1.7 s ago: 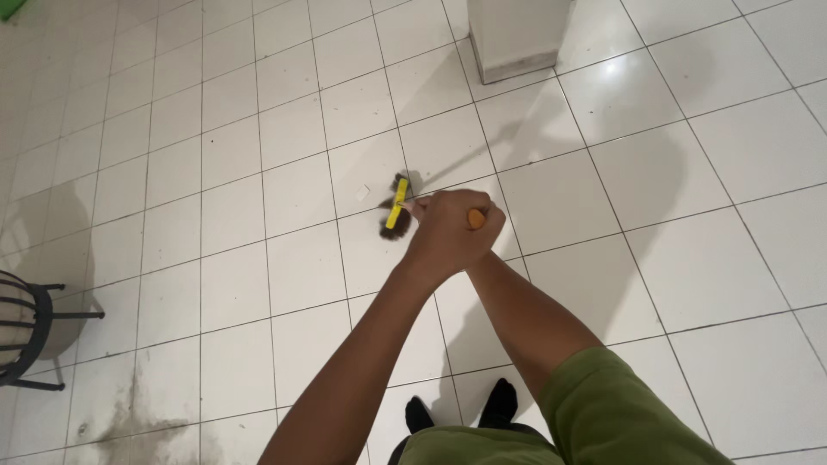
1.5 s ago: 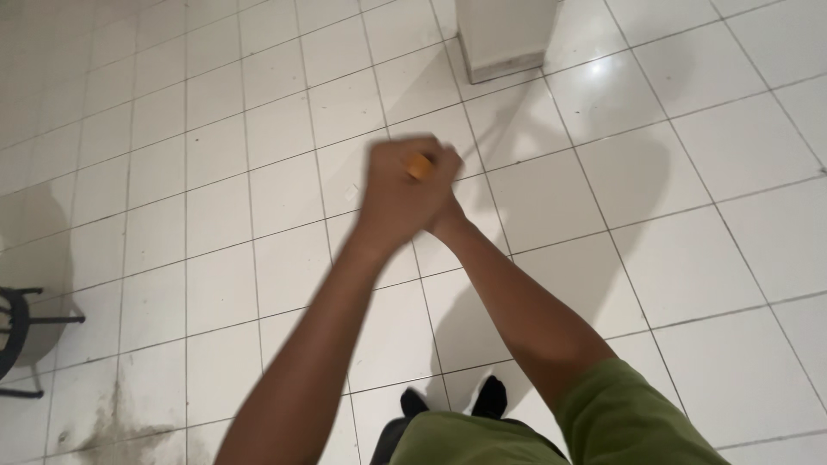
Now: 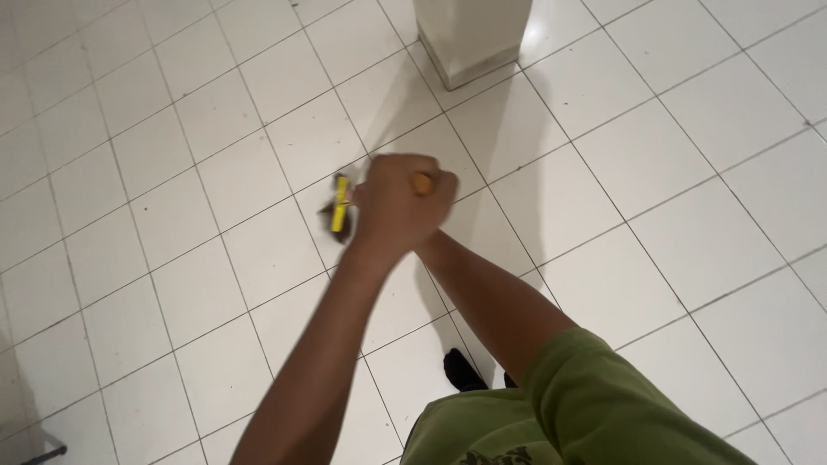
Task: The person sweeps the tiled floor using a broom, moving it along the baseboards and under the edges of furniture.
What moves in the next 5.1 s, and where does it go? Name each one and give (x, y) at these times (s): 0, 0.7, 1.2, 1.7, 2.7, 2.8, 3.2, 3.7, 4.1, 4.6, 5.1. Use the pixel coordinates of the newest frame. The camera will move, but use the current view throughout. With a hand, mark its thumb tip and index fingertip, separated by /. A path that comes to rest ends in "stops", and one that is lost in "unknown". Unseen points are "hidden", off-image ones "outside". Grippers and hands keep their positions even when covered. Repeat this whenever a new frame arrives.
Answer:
broom with yellow head and patterned handle: (351, 200) (561, 129) (579, 145) (381, 62) (463, 35) (460, 33) outside outside outside (380, 1) outside
left hand: (439, 175)/(426, 199) (525, 40)/(533, 67) (561, 93)/(566, 109) outside outside/(421, 3) outside outside outside outside outside outside
right hand: (355, 204)/(361, 211) (545, 148)/(548, 152) (569, 158)/(569, 162) (370, 87)/(382, 89) (472, 66)/(470, 72) (464, 61)/(460, 63) (378, 28)/(374, 33) (352, 9)/outside outside/(388, 6) (401, 36)/(403, 38) (223, 15)/(221, 20)

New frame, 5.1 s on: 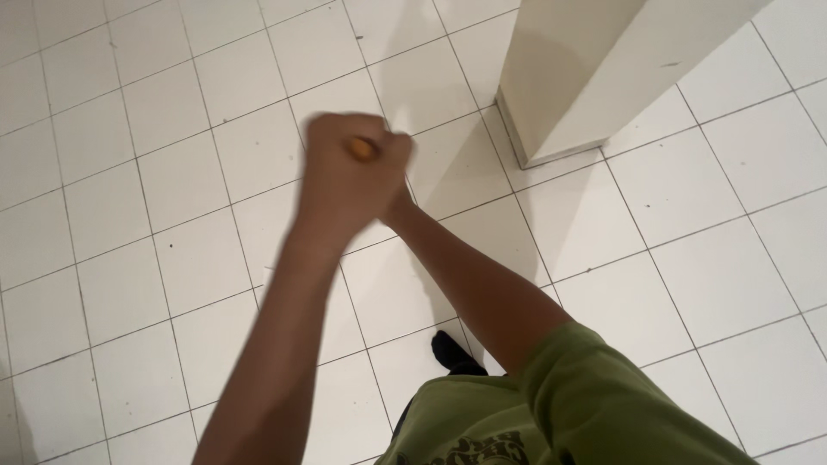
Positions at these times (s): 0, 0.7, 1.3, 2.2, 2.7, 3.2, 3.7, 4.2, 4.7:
broom with yellow head and patterned handle: (363, 150) (394, 125) (402, 141) (287, 191) (420, 187) (316, 209) (247, 235) (128, 397) outside
left hand: (390, 146)/(367, 176) (334, 103)/(338, 140) (367, 131)/(370, 159) (253, 127)/(256, 190) (324, 139)/(340, 155) (230, 134)/(214, 187) (291, 220)/(278, 242) outside outside
right hand: (354, 174)/(349, 175) (403, 134)/(403, 137) (403, 149)/(402, 152) (275, 200)/(289, 203) (421, 188)/(436, 198) (323, 205)/(347, 218) (251, 232)/(268, 234) (149, 423)/(199, 397) outside

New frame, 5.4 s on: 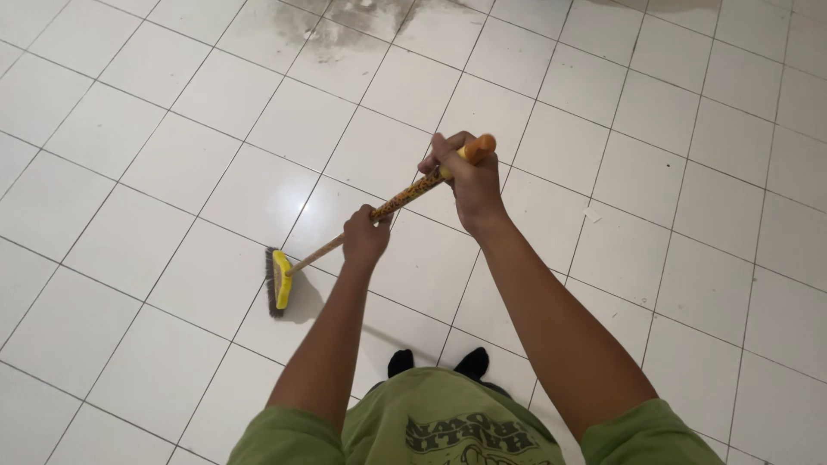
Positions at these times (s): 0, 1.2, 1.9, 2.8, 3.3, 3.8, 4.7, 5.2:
broom with yellow head and patterned handle: (381, 212) (691, 104) (449, 90) (459, 5) outside outside outside outside
left hand: (394, 215)/(379, 220) (680, 114)/(668, 124) (425, 115)/(420, 111) (464, 38)/(460, 46) outside (473, 7)/(466, 13) outside outside
right hand: (442, 134)/(445, 161) (709, 59)/(735, 80) (523, 18)/(534, 46) outside outside outside outside outside

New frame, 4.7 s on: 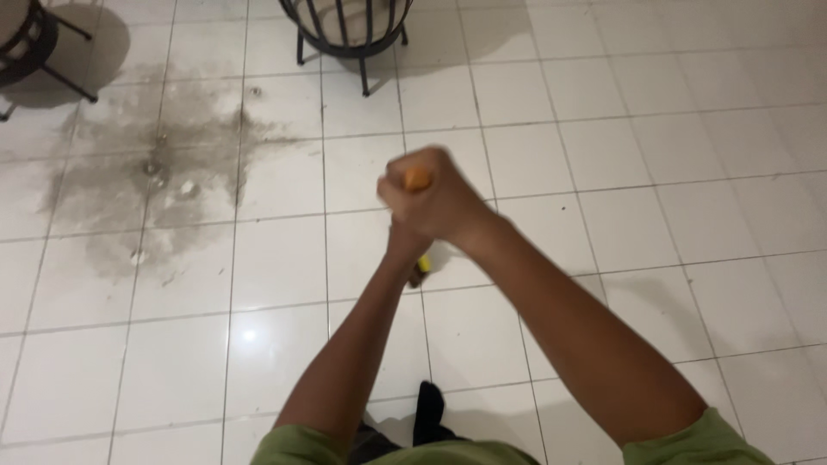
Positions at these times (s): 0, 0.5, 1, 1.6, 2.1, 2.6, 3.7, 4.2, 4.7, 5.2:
broom with yellow head and patterned handle: (417, 226) (337, 164) (174, 193) (296, 152) (433, 122) (424, 66) (404, 31) (493, 53) (611, 193) (576, 415)
left hand: (436, 207)/(431, 207) (378, 168)/(378, 174) (202, 211)/(199, 212) (318, 166)/(314, 177) (442, 133)/(444, 136) (431, 100)/(421, 107) (430, 76)/(426, 83) (508, 83)/(485, 98) (635, 209)/(596, 222) (724, 385)/(688, 378)
right hand: (390, 193)/(420, 208) (257, 149)/(298, 163) (145, 115)/(173, 144) (270, 83)/(291, 106) (371, 115)/(383, 125) outside/(453, 15) outside (426, 14)/(439, 30) (562, 233)/(637, 210) (546, 411)/(540, 420)

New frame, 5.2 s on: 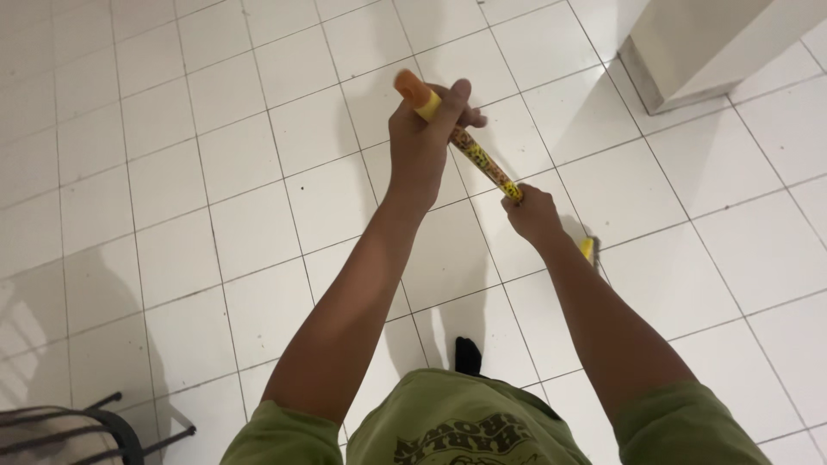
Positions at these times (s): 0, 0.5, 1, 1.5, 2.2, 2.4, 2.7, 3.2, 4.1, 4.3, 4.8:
broom with yellow head and patterned handle: (504, 183) (460, 199) (297, 153) (153, 124) (290, 76) (407, 115) (429, 132) (238, 44) outside (315, 23) (382, 31)
left hand: (463, 90)/(461, 113) (383, 98)/(386, 135) (185, 60)/(194, 100) (78, 46)/(71, 86) outside (327, 34)/(330, 59) (375, 46)/(366, 78) outside outside outside outside
right hand: (502, 200)/(510, 202) (452, 206)/(466, 212) (323, 163)/(330, 171) (171, 124)/(183, 130) (325, 97)/(337, 105) (431, 134)/(439, 141) (439, 151)/(447, 159) (266, 73)/(269, 80) (244, 27)/(262, 37) (350, 59)/(360, 68) (402, 66)/(404, 70)

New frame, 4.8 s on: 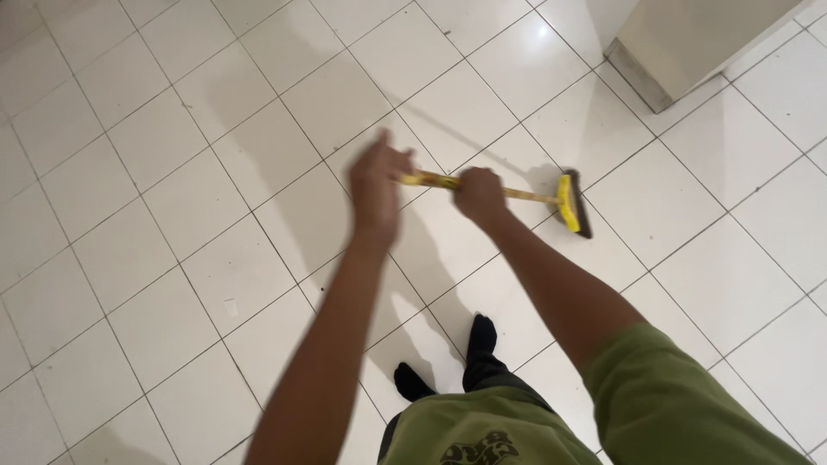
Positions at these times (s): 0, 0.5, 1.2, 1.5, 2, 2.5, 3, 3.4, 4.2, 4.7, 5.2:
broom with yellow head and patterned handle: (456, 183) (326, 166) (459, 65) (528, 93) (368, 56) (235, 28) outside outside outside outside outside
left hand: (381, 132)/(396, 164) (318, 76)/(316, 131) outside (510, 20)/(508, 59) outside/(310, 8) outside outside outside outside outside outside
right hand: (459, 189)/(462, 191) (293, 168)/(300, 175) (425, 96)/(441, 98) (524, 116)/(527, 117) (383, 83)/(382, 88) (228, 68)/(241, 74) outside outside outside outside outside

